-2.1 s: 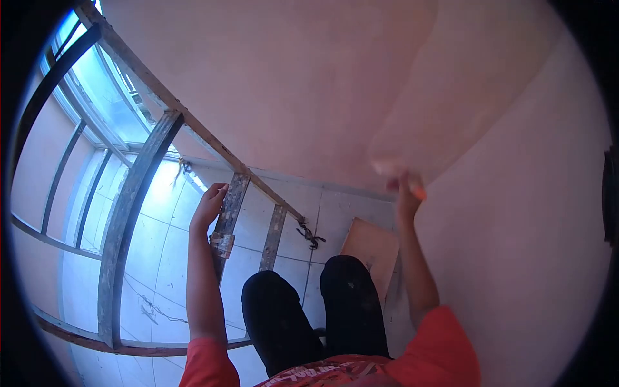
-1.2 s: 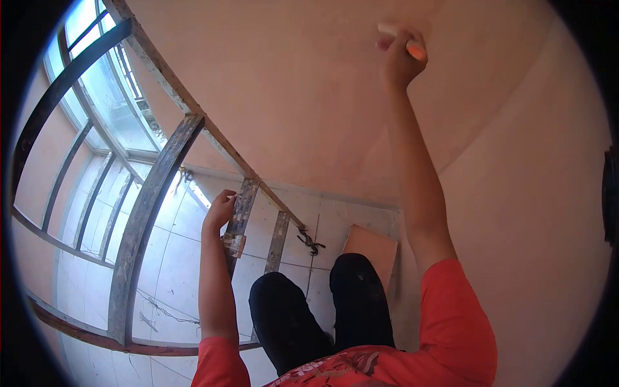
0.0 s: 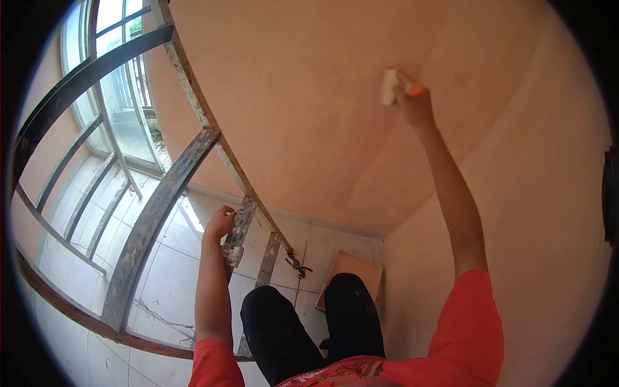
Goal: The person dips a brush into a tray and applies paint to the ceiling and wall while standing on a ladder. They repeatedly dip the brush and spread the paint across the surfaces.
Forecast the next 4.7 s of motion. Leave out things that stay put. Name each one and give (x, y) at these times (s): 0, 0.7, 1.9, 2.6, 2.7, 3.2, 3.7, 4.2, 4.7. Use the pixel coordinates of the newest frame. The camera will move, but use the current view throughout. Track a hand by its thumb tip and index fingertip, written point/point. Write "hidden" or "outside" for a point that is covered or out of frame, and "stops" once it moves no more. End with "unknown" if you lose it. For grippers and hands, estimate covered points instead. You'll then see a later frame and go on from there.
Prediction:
paint brush with orange handle: (399, 88) (406, 51) (358, 142) (360, 271) (368, 272) (373, 270) (374, 283) stops
right hand: (393, 87)/(395, 70) (401, 50)/(403, 32) (351, 147)/(351, 133) (358, 275)/(360, 268) (359, 274)/(361, 271) (377, 268)/(378, 274) (372, 282)/(377, 285) (365, 277)/(368, 281) (371, 281)/(370, 286)

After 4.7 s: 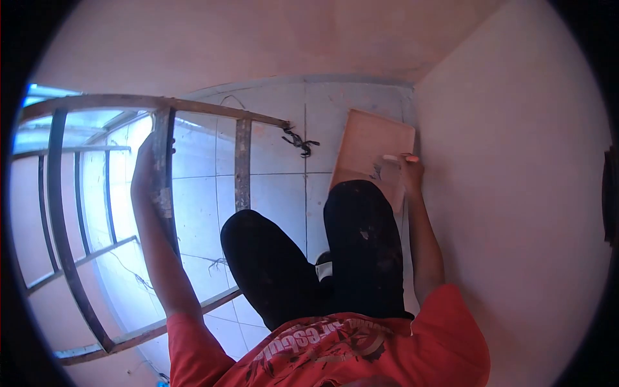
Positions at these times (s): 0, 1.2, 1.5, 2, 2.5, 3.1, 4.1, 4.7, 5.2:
paint brush with orange handle: (398, 159) (324, 92) (317, 61) (315, 71) (326, 89) (345, 122) (415, 167) (424, 171) (414, 179)
left hand: (155, 136)/(168, 136) (157, 135)/(168, 132) (157, 135)/(169, 132) (157, 136)/(170, 132) (158, 138)/(170, 132) (159, 138)/(167, 133) (153, 127)/(168, 126) (129, 135)/(143, 125) (130, 160)/(140, 155)
right hand: (400, 154)/(400, 160) (322, 93)/(322, 91) (313, 63)/(311, 60) (312, 74)/(311, 72) (323, 88)/(321, 85) (341, 124)/(343, 123) (415, 161)/(420, 163) (433, 172)/(428, 170) (419, 172)/(414, 173)

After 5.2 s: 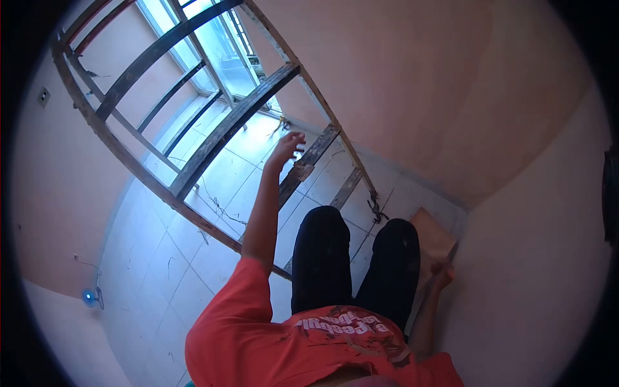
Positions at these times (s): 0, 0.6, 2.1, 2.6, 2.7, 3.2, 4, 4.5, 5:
left hand: (303, 135)/(303, 138) (297, 160)/(302, 166) (301, 164)/(299, 170) (301, 163)/(300, 164) (302, 161)/(301, 165) (300, 161)/(302, 170) (301, 162)/(299, 171) (303, 164)/(302, 175) (301, 162)/(297, 171)
right hand: (447, 261)/(443, 262) (441, 267)/(435, 270) (441, 273)/(438, 276) (443, 270)/(440, 274) (447, 268)/(445, 273) (445, 257)/(443, 262) (442, 248)/(443, 257) (441, 251)/(446, 258) (439, 258)/(438, 264)

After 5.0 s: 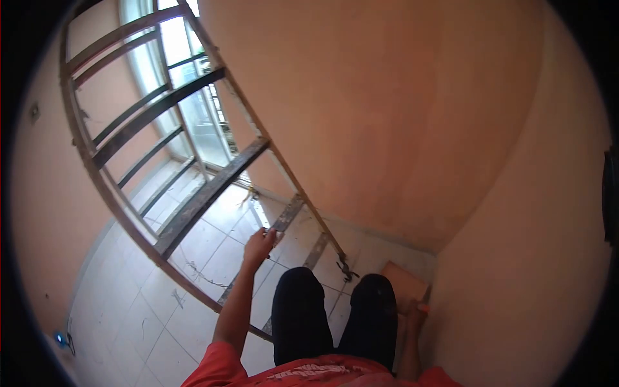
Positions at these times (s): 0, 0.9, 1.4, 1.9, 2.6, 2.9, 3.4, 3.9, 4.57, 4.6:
paint brush with orange handle: (413, 308) (415, 309) (416, 310) (404, 299) (394, 259) (389, 230) (382, 229) (382, 231) (379, 233) (378, 235)
right hand: (413, 301)/(414, 307) (413, 303)/(412, 305) (414, 300)/(411, 306) (408, 291)/(407, 295) (397, 256)/(396, 257) (391, 234)/(392, 230) (381, 230)/(382, 229) (380, 233)/(380, 232) (376, 234)/(376, 233) (375, 236)/(375, 236)

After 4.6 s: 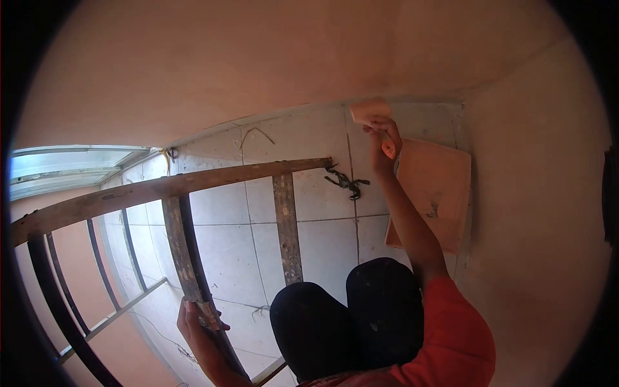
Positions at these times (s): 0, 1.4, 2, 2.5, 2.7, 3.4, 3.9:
paint brush with orange handle: (375, 122) (357, 122) (353, 115) (353, 95) (342, 101) (365, 97) (422, 232)
right hand: (371, 127)/(372, 126) (352, 127)/(352, 129) (346, 114)/(345, 115) (344, 106)/(347, 104) (333, 120)/(336, 118) (356, 117)/(357, 116) (418, 235)/(417, 233)

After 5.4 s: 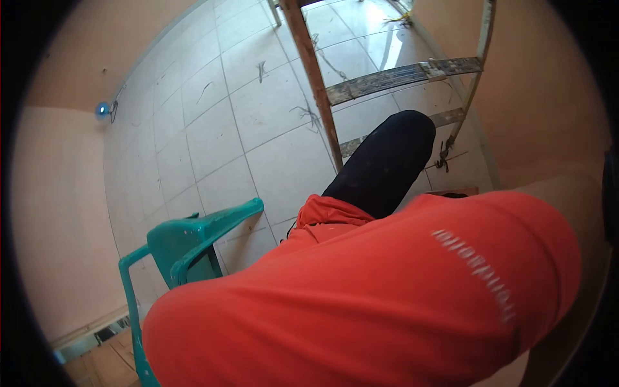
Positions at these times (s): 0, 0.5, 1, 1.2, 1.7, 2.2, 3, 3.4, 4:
paint brush with orange handle: hidden hidden (452, 253) (448, 253) (445, 248) (474, 249) (485, 230) stops
left hand: (509, 335)/(517, 324) (582, 203)/(583, 193) (429, 161)/(444, 148) (398, 184)/(414, 163) unknown
right hand: (421, 208)/(420, 213) (452, 213)/(447, 219) (459, 247)/(451, 248) (453, 248)/(449, 248) (447, 241)/(444, 243) (479, 246)/(478, 243) (482, 228)/(483, 227) stops

